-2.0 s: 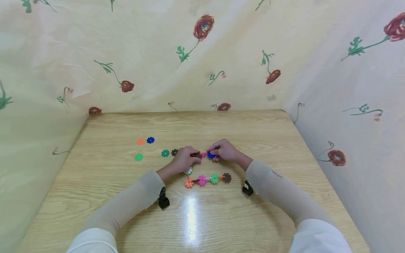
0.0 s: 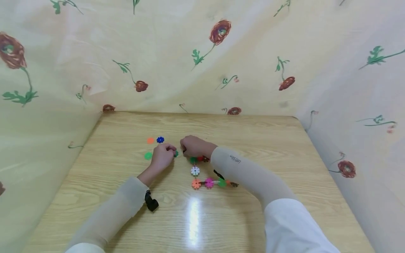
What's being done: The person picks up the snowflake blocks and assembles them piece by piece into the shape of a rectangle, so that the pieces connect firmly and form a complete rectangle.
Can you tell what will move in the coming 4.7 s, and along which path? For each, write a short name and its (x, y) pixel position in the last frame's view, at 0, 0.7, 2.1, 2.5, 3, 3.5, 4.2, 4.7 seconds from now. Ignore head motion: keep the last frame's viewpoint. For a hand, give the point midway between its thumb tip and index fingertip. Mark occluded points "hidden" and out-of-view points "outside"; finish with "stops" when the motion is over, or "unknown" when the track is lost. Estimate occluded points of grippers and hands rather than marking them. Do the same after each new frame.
brown snowflake block: (185, 151) (224, 149) (223, 158) (223, 158) (223, 157) (221, 157) hidden hidden
left hand: (181, 151) (194, 160) (223, 161) (223, 161) (199, 145) (168, 144) (182, 164) (192, 160)
right hand: (190, 153) (231, 150) (229, 160) (228, 160) (229, 157) (200, 143) (178, 153) (187, 148)

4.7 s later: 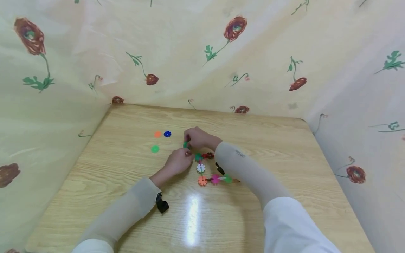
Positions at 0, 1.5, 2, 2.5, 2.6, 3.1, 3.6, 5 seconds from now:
multicolored snowflake block assembly: (201, 168) (204, 172) (204, 173) (203, 174) (203, 174) (201, 170) (202, 172) (226, 205)
blue snowflake block: hidden (225, 157) (225, 157) (224, 157) (225, 157) (223, 157) (222, 158) (220, 173)
brown snowflake block: hidden (230, 155) (231, 157) (230, 156) (230, 156) (229, 156) (228, 156) (221, 167)
dark green snowflake block: (186, 145) (236, 156) (236, 157) (234, 156) (234, 156) (234, 156) (233, 156) (221, 162)
left hand: (200, 156) (233, 158) (234, 161) (234, 160) (234, 160) (201, 153) (204, 160) (221, 159)
right hand: (194, 144) (244, 155) (243, 156) (240, 155) (240, 155) (242, 153) (242, 154) (256, 173)

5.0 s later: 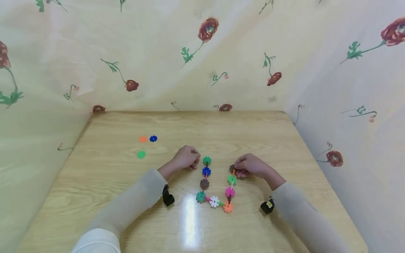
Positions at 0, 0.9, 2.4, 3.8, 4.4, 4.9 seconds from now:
multicolored snowflake block assembly: (215, 202) (204, 192) stops
blue snowflake block: (206, 171) (191, 168) stops
brown snowflake block: (207, 166) (192, 162) stops
dark green snowflake block: (207, 161) (192, 157) (189, 156) (190, 156) stops
blue snowflake block: (153, 138) (153, 138) (153, 138) (201, 152) (199, 155) (197, 155)
left hand: (206, 158) (196, 153) (178, 157) (196, 152) (198, 156) (196, 156)
right hand: (241, 168) (214, 152) (170, 135) (207, 153) (205, 156) (203, 157)

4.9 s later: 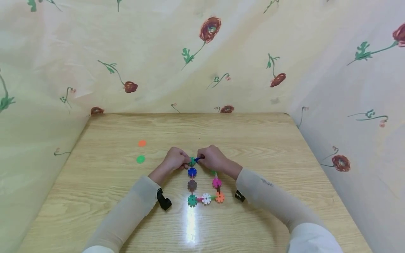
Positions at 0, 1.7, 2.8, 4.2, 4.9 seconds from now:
light green snowflake block: (140, 160) (156, 145) (204, 157) stops
right hand: (204, 161) (164, 148) (210, 156) (208, 157) (189, 139)

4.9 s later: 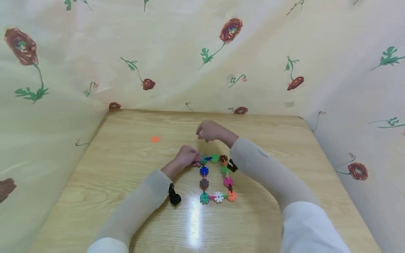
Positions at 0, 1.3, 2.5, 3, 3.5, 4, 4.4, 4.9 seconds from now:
orange snowflake block: (156, 139) (165, 145) (222, 154) stops
right hand: (203, 138) (175, 143) (229, 156) (230, 158) (228, 158) (227, 157) (229, 154) (235, 158)

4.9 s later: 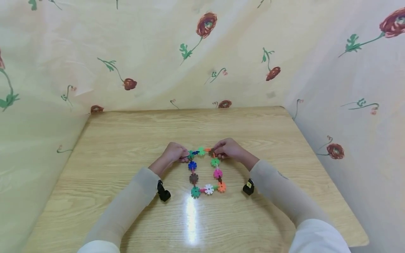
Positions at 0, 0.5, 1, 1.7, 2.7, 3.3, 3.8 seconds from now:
multicolored snowflake block assembly: (209, 189) (212, 188) (210, 188) (210, 188) (210, 185) (206, 159) hidden
blue snowflake block: (192, 166) (192, 166) (192, 166) (192, 165) (188, 166) (182, 169) hidden
brown snowflake block: (192, 160) (192, 160) (192, 160) (191, 160) (186, 160) (176, 170) hidden
dark green snowflake block: (191, 155) (191, 155) (192, 155) (191, 154) (185, 156) (170, 171) hidden
blue snowflake block: (196, 153) (196, 153) (196, 153) (196, 153) (189, 153) (170, 166) hidden
light green snowflake block: (201, 152) (202, 153) (201, 153) (201, 152) (193, 152) (170, 160) hidden
orange snowflake block: (208, 150) (209, 152) (207, 151) (207, 151) (199, 150) (170, 154) hidden
left hand: (195, 154) (196, 154) (196, 153) (195, 154) (188, 155) (176, 173) unknown

